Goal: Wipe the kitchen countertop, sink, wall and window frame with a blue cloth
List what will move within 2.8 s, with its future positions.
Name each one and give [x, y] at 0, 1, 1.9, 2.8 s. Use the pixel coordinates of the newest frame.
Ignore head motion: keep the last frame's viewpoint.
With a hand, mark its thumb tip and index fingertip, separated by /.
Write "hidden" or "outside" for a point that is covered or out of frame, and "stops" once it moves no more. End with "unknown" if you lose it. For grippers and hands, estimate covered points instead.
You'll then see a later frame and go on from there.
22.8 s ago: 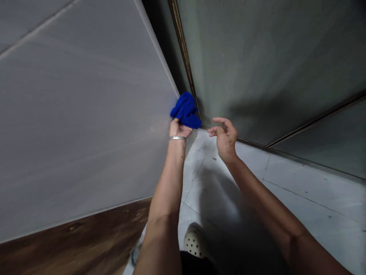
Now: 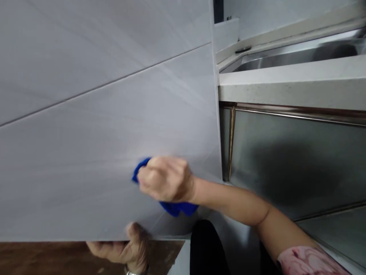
blue cloth: [166, 191] [120, 210] [211, 140] [173, 206]
right hand: [137, 179]/[138, 179] [54, 221]/[62, 214] [213, 114]/[212, 108] [136, 257]/[146, 248]

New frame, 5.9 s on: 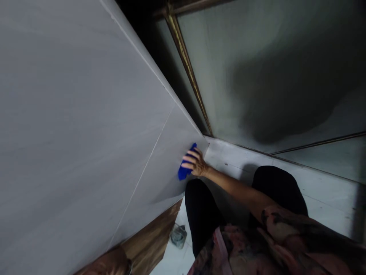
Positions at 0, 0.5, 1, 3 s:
blue cloth: [186, 163] [199, 129] [176, 87] hidden
right hand: [184, 166]/[182, 162] [199, 127]/[199, 125] [172, 90]/[174, 85] unknown

